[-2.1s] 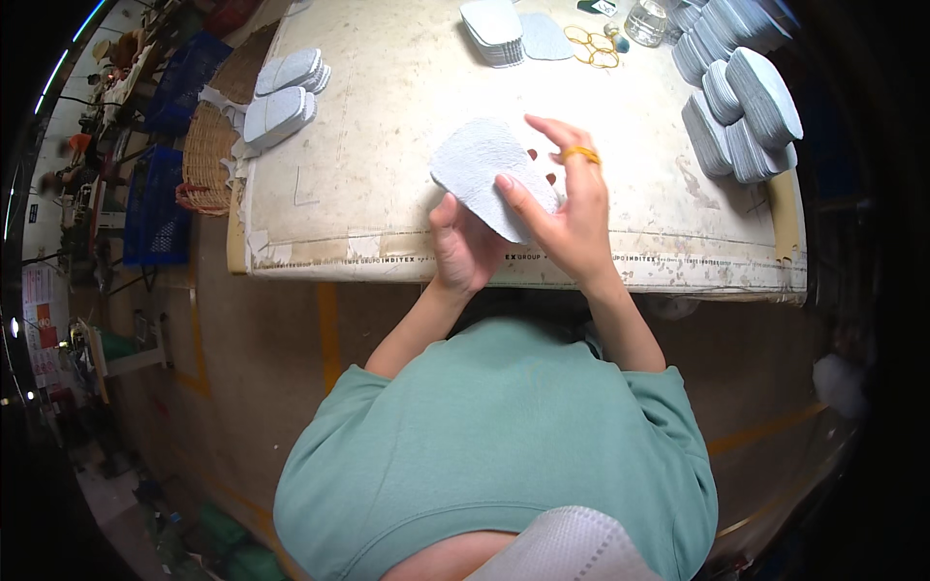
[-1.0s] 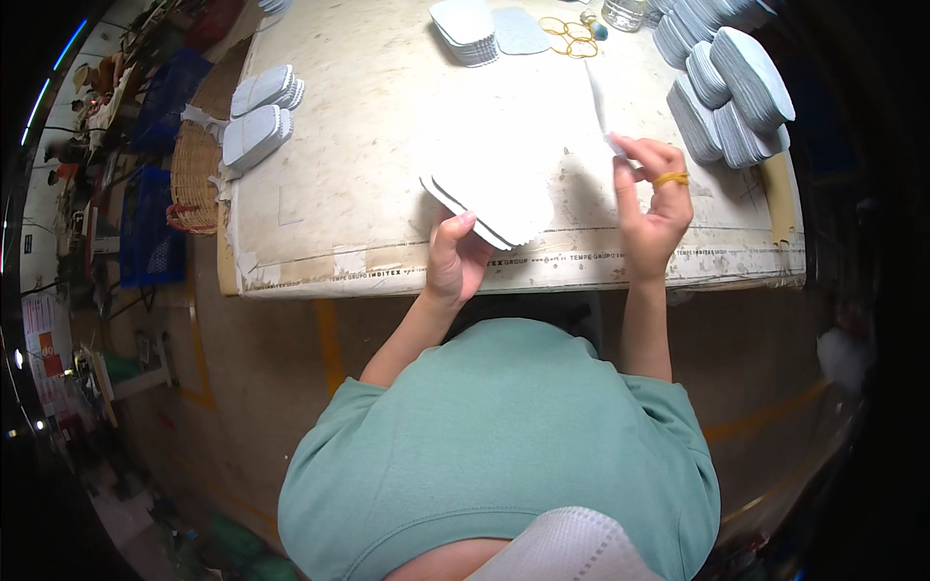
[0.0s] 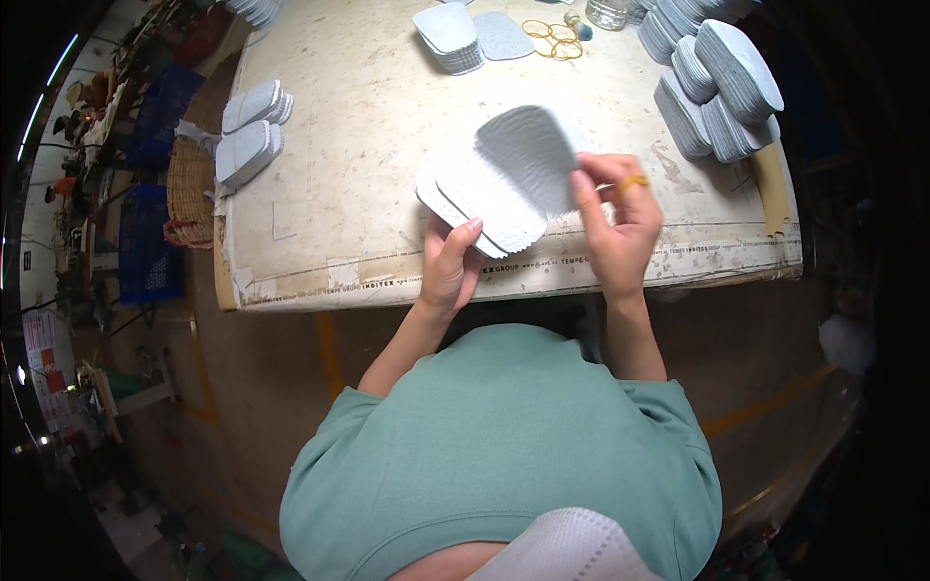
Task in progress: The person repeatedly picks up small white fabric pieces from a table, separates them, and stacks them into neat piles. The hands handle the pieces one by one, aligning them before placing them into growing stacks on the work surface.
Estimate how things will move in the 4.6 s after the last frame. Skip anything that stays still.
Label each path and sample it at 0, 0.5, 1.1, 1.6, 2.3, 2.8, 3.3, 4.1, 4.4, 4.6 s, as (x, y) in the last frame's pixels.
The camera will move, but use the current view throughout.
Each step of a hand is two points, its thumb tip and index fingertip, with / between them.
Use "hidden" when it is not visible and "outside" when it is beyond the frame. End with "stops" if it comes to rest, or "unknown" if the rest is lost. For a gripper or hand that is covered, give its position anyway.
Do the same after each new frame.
left hand: (473, 221)/(463, 175) (446, 215)/(469, 175) (461, 220)/(472, 184) (453, 221)/(469, 185) (444, 213)/(476, 178) (450, 212)/(477, 178) (448, 210)/(471, 174) (443, 210)/(482, 176) (463, 215)/(477, 182) (451, 213)/(476, 180)
right hand: (574, 179)/(575, 159) (572, 181)/(575, 159) (551, 202)/(549, 176) (642, 120)/(642, 108) (574, 175)/(575, 149) (573, 190)/(576, 165) (556, 197)/(555, 176) (600, 170)/(599, 149) (551, 208)/(546, 193) (568, 187)/(570, 168)

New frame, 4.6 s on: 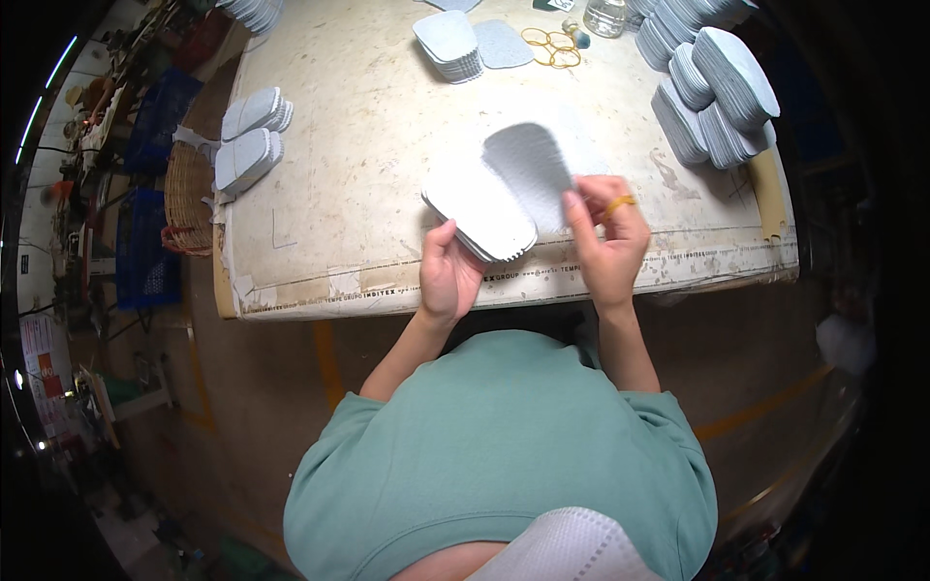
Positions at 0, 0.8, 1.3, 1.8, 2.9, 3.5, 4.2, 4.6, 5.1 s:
right hand: (568, 196)/(570, 177) (590, 169)/(590, 146) (593, 175)/(592, 152) (595, 173)/(598, 149) (599, 166)/(596, 142) (583, 166)/(577, 143) (532, 222)/(533, 195) (552, 197)/(550, 171) (552, 193)/(552, 171)

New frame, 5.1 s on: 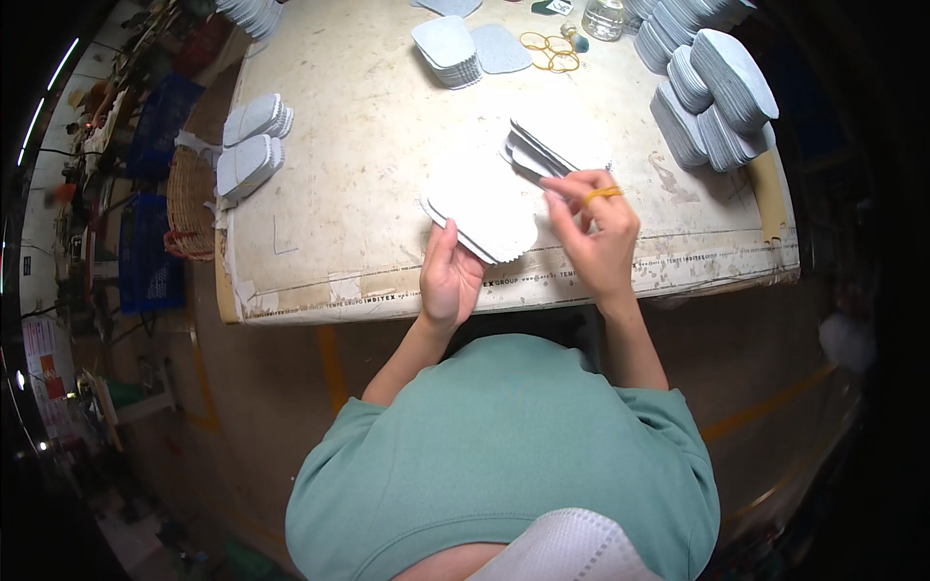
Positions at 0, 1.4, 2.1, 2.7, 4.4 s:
stack of white fabric pieces: (478, 206) (534, 146) (497, 235) (481, 237) (763, 87)
left hand: (442, 219)/(465, 186) (497, 215)/(499, 183) (511, 274)/(438, 170) (493, 280)/(410, 189) (521, 270)/(524, 248)
right hand: (551, 199)/(550, 177) (529, 135)/(568, 132) (512, 255)/(497, 154) (529, 266)/(495, 165) (789, 85)/(767, 81)

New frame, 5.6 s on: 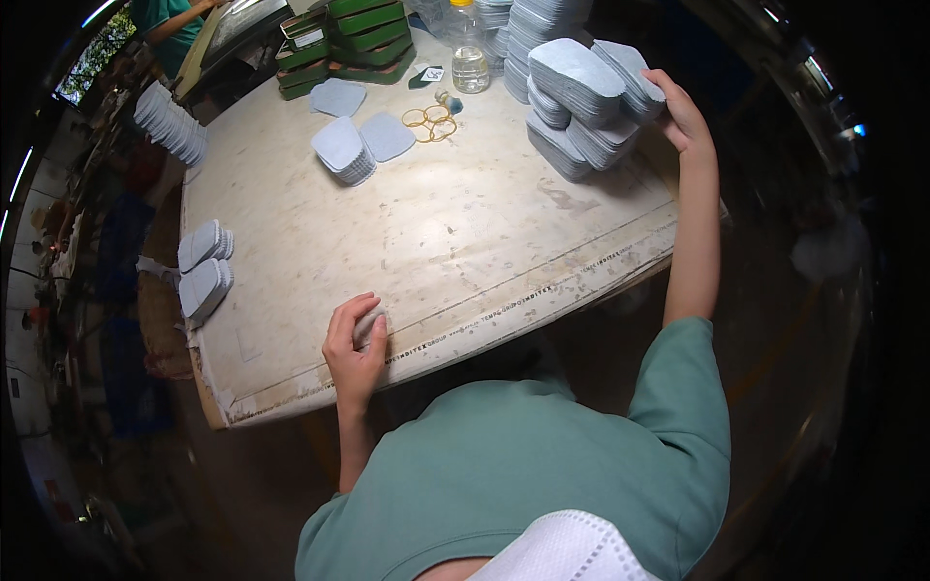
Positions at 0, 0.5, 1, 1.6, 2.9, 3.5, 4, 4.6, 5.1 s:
stack of white fabric pieces: (205, 289) (205, 289) (205, 289) (224, 312) (395, 302) (379, 288) (383, 289) (386, 297) (390, 293)
left hand: (375, 319)/(371, 302) (341, 319)/(337, 302) (177, 281)/(181, 289) (248, 326)/(207, 315) (392, 306)/(360, 265) (317, 337)/(366, 268) (336, 314)/(373, 265) (386, 307)/(385, 271) (388, 312)/(390, 277)
right hand: (641, 68)/(627, 71) (660, 58)/(636, 63) (694, 122)/(696, 99) (479, 241)/(466, 233) (415, 334)/(395, 258) (386, 283)/(388, 246) (399, 298)/(409, 194) (418, 265)/(408, 257) (432, 262)/(427, 243)

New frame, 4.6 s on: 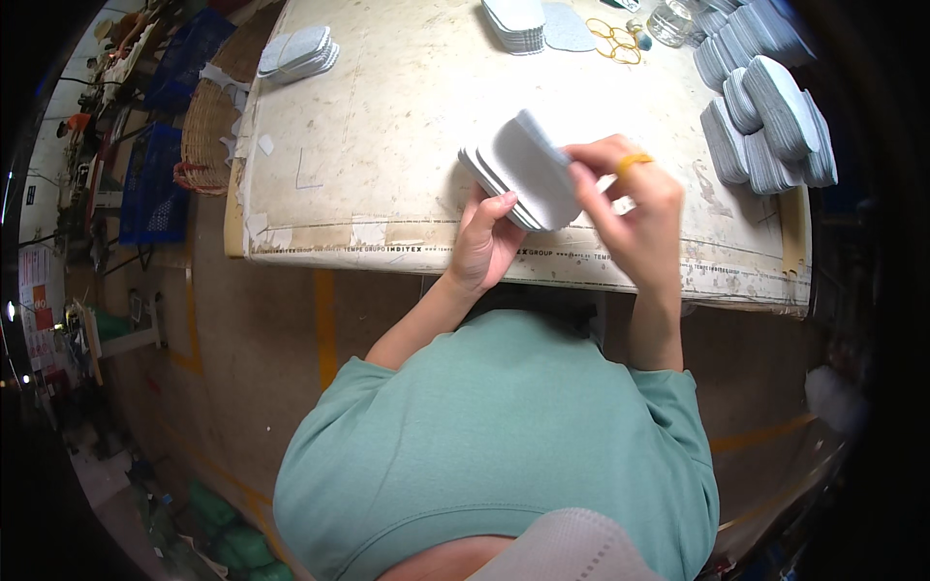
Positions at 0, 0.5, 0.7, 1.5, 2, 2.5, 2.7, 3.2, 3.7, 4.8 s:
left hand: (505, 192)/(511, 154) (504, 198)/(511, 163) (508, 197)/(508, 162) (521, 194)/(516, 159) (520, 195)/(519, 163) (509, 194)/(520, 163) (509, 192)/(522, 162) (498, 194)/(532, 161) stops
right hand: (578, 168)/(571, 153) (585, 173)/(590, 151) (571, 186)/(579, 154) (636, 170)/(638, 154) (598, 188)/(592, 169) (596, 188)/(593, 171) (616, 182)/(619, 164) (612, 185)/(617, 164) (624, 181)/(628, 157) (627, 174)/(633, 153)

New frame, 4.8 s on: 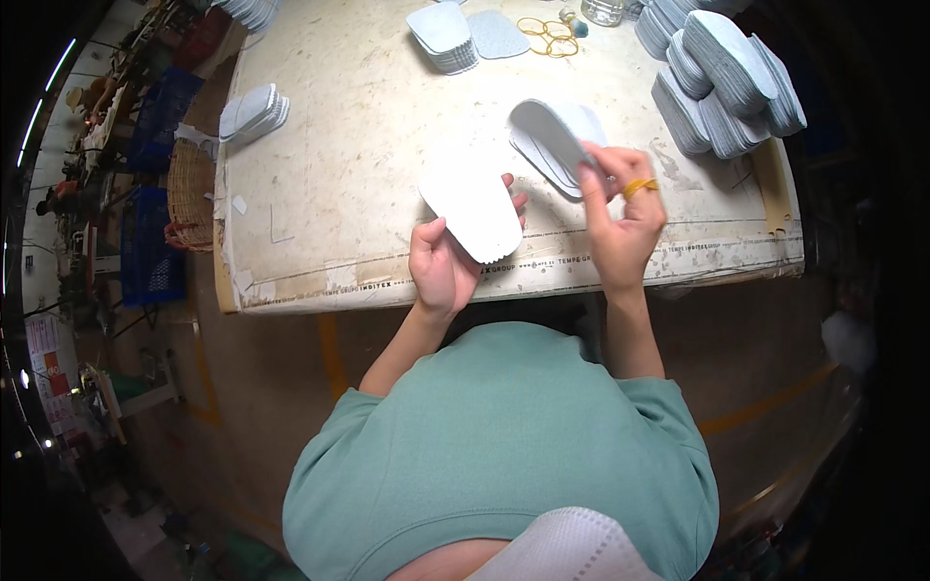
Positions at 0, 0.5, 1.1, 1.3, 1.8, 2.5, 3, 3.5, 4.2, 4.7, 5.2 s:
left hand: (443, 215)/(482, 177) (442, 213)/(481, 174) (442, 210)/(481, 170) (445, 207)/(477, 179) (446, 206)/(480, 172) (437, 206)/(472, 181) (447, 208)/(470, 182) (444, 209)/(473, 176) (450, 210)/(473, 176) (450, 211)/(472, 179) (463, 216)/(469, 179)
right hand: (575, 173)/(577, 150) (573, 179)/(573, 158) (596, 168)/(595, 143) (557, 184)/(557, 165) (565, 175)/(570, 153) (526, 212)/(528, 189) (522, 215)/(526, 182) (534, 197)/(538, 169) (530, 212)/(532, 182) (534, 212)/(533, 185) (536, 202)/(544, 173)

